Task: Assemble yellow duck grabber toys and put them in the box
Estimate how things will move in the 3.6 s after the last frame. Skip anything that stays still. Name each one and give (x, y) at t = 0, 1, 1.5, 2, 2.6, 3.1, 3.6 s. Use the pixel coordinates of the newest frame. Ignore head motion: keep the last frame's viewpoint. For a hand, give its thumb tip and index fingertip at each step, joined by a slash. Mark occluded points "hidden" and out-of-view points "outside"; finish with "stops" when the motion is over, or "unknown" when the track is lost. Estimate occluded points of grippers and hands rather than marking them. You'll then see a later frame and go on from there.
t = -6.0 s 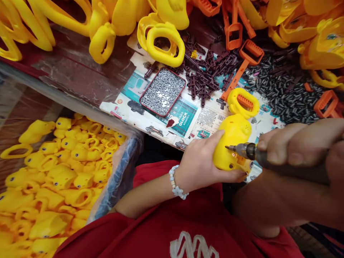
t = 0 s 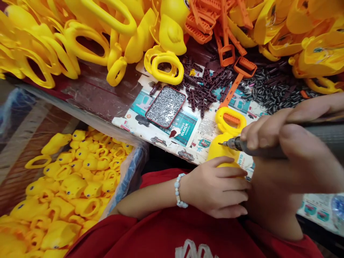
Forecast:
yellow duck grabber toy: (225, 147) (226, 166) (228, 166) (227, 154) (228, 151) (227, 162) (233, 146)
left hand: (251, 217)/(245, 202) (227, 164)/(212, 155) (237, 178)/(215, 159) (259, 232)/(244, 201) (262, 220)/(251, 196) (232, 132)/(232, 133) (263, 207)/(259, 171)

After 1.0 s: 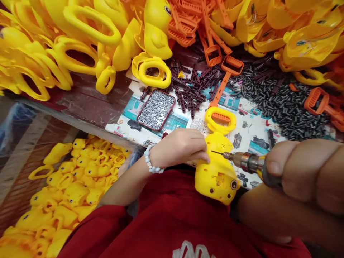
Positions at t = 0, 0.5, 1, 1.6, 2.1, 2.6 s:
yellow duck grabber toy: (217, 165) (216, 164) (218, 152) (218, 150) (215, 161) (220, 144)
grey electric screwdriver: hidden hidden outside (321, 43) (321, 47) (321, 51)
left hand: (215, 162)/(202, 154) (222, 175)/(204, 158) (247, 228)/(234, 198) (248, 217)/(239, 193) (218, 130)/(218, 131) (245, 203)/(244, 167)

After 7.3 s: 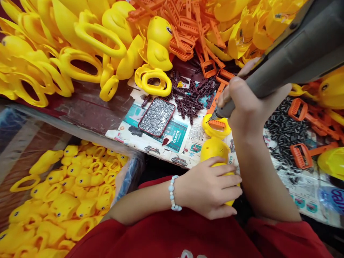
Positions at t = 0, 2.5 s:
yellow duck grabber toy: (216, 154) (227, 155)
grey electric screwdriver: (282, 64) (329, 107)
left hand: (241, 212)/(238, 191) (245, 220)/(242, 191)
right hand: (232, 82)/(244, 78) (309, 94)/(335, 87)

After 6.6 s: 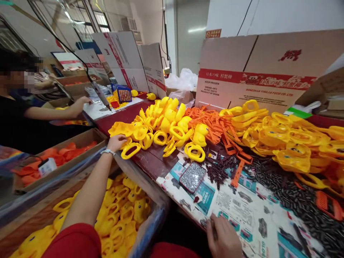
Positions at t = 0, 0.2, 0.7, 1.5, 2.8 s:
yellow duck half shell with loop handle: (124, 135) (122, 144) (122, 160) (225, 240) (226, 240)
left hand: (128, 136)/(126, 135) (130, 145)/(129, 144) (131, 152)/(129, 154) (238, 244)/(235, 243) (240, 244)/(237, 247)
right hand: (210, 221)/(210, 216) (211, 225)/(211, 223) (212, 229)/(211, 226) (243, 198)/(239, 195) (232, 201)/(233, 193)

